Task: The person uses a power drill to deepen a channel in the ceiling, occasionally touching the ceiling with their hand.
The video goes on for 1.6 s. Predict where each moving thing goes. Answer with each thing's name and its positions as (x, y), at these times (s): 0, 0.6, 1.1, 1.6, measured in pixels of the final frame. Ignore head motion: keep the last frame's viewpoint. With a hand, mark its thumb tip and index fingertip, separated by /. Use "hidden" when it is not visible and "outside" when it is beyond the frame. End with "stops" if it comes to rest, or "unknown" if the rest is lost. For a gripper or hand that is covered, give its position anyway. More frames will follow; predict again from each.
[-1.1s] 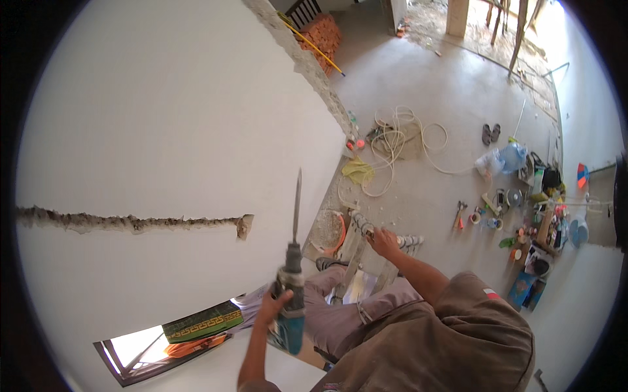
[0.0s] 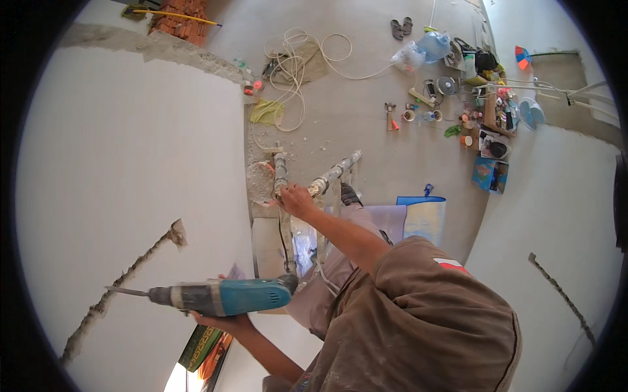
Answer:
teal power drill with chisel bit: (218, 297) (293, 270) (314, 230) (312, 226)
left hand: (184, 312)/(191, 280) (272, 271)/(285, 257) (301, 224)/(295, 234) (298, 223)/(290, 223)

